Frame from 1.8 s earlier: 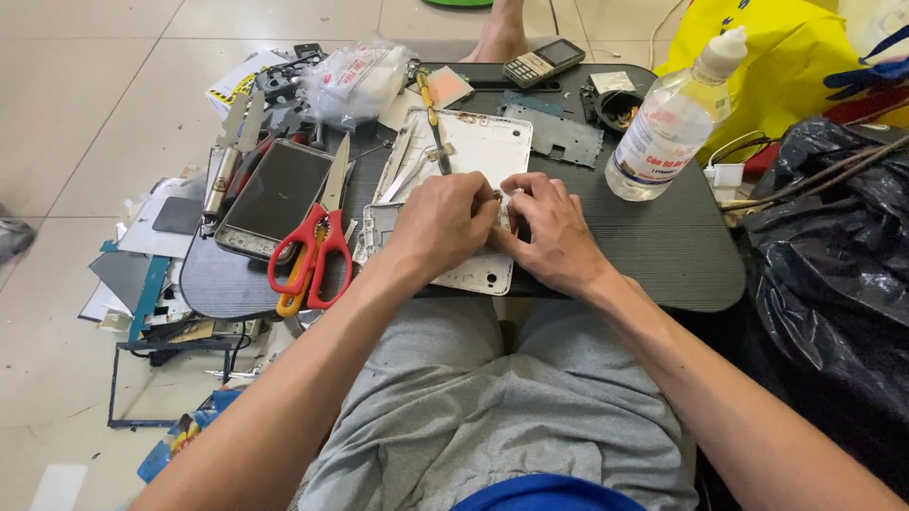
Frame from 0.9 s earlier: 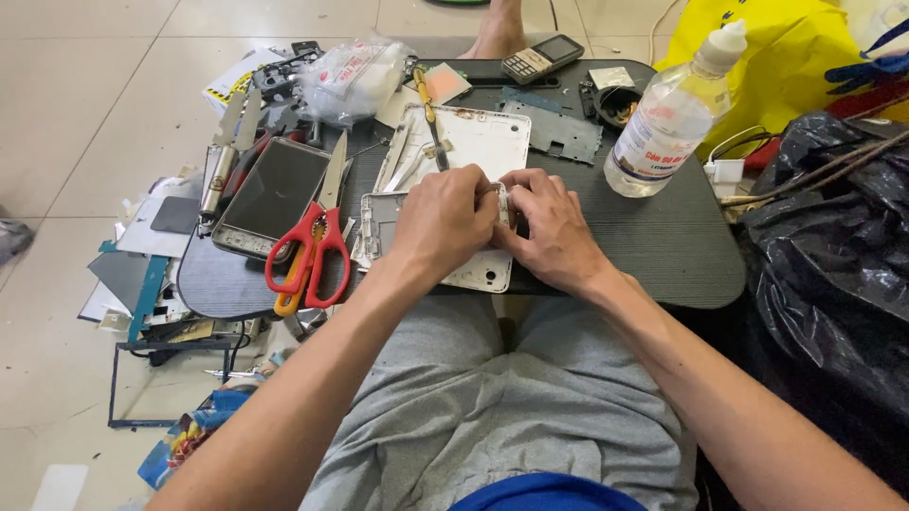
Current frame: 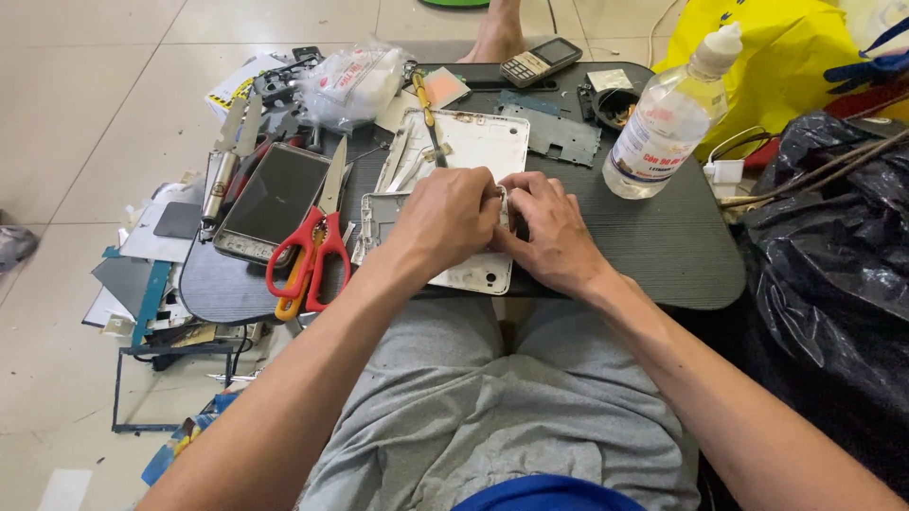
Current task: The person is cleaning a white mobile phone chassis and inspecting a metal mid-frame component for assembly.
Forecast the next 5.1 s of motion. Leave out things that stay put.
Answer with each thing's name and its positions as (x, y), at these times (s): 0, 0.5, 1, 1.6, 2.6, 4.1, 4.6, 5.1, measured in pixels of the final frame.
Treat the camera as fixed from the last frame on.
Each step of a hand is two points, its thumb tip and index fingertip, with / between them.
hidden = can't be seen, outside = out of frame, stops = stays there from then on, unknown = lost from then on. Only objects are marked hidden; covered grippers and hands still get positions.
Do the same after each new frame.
silver metal phone mid-frame: (430, 221) (433, 220) (440, 221) (492, 157) (497, 185) (514, 157) stops
small black phone component: hidden (493, 184) (486, 181) (482, 186) (470, 193) (504, 201) (504, 209) (506, 214)
left hand: (488, 197)/(484, 209) (481, 191)/(485, 192) (478, 190)/(479, 190) (473, 194)/(474, 196) (463, 200)/(469, 201) (495, 207)/(493, 208) (496, 212)/(493, 215) (496, 212)/(496, 216)
right hand: (477, 226)/(513, 230) (482, 231)/(517, 230) (480, 230)/(520, 239) (521, 203)/(530, 194) (519, 192)/(530, 165) (513, 170)/(527, 176) stops

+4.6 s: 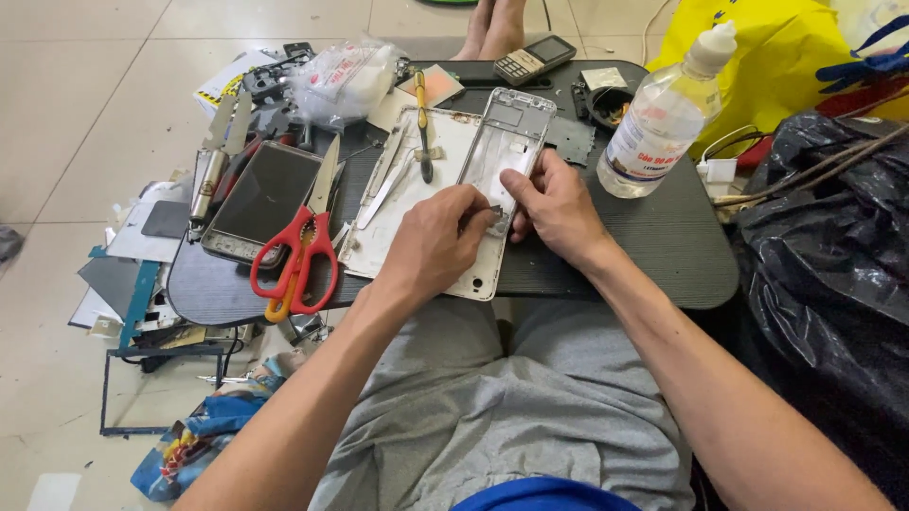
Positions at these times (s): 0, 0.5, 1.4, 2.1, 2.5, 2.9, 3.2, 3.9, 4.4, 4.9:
small black phone component: (496, 212) (498, 217) hidden hidden hidden hidden hidden hidden hidden (483, 198)
left hand: (488, 215)/(484, 218) (487, 215)/(488, 219) (484, 216)/(479, 215) (480, 219)/(479, 222) (485, 220)/(485, 225) (486, 222)/(484, 224) (490, 218)/(483, 218) (490, 218)/(490, 220) (489, 215)/(486, 218) (471, 197)/(478, 195)

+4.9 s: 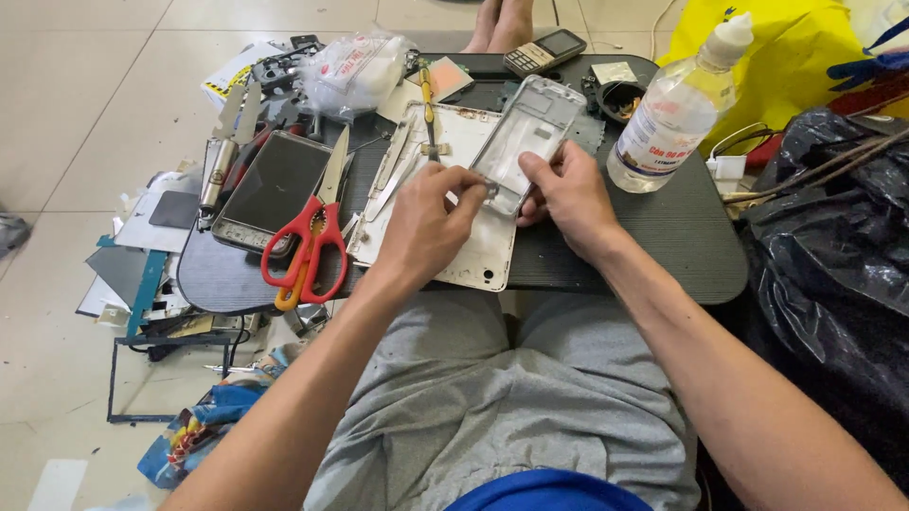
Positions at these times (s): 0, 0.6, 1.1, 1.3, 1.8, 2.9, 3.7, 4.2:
left hand: (479, 188)/(486, 187) (479, 197)/(480, 195) (477, 188)/(479, 184) (477, 190)/(481, 187) (480, 192)/(487, 196) (482, 197)/(487, 200) (488, 203)/(491, 206) (489, 204)/(490, 205)
right hand: (522, 154)/(531, 162) (513, 163)/(519, 185) (517, 164)/(536, 162) (514, 164)/(530, 165) (508, 167)/(519, 173) stops

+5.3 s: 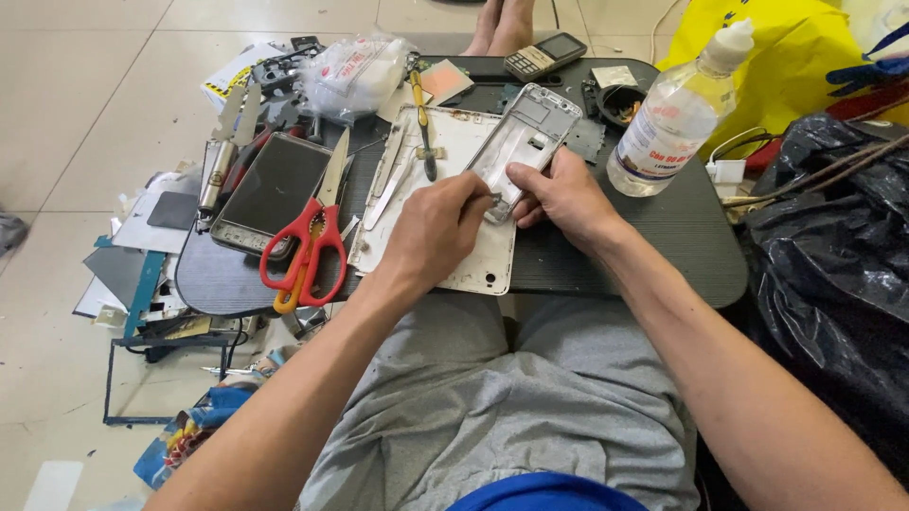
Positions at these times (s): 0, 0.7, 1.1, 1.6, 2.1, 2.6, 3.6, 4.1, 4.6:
silver metal phone mid-frame: (521, 150) (527, 151) (529, 151) (532, 148) (534, 150) (537, 148) (543, 150) (543, 167) (547, 164)
right hand: (511, 169)/(521, 174) (518, 166)/(525, 175) (520, 165)/(527, 174) (523, 164)/(531, 173) (524, 164)/(532, 174) (523, 163)/(532, 173) (521, 171)/(544, 169) (549, 163)/(561, 176) (542, 168)/(567, 168)

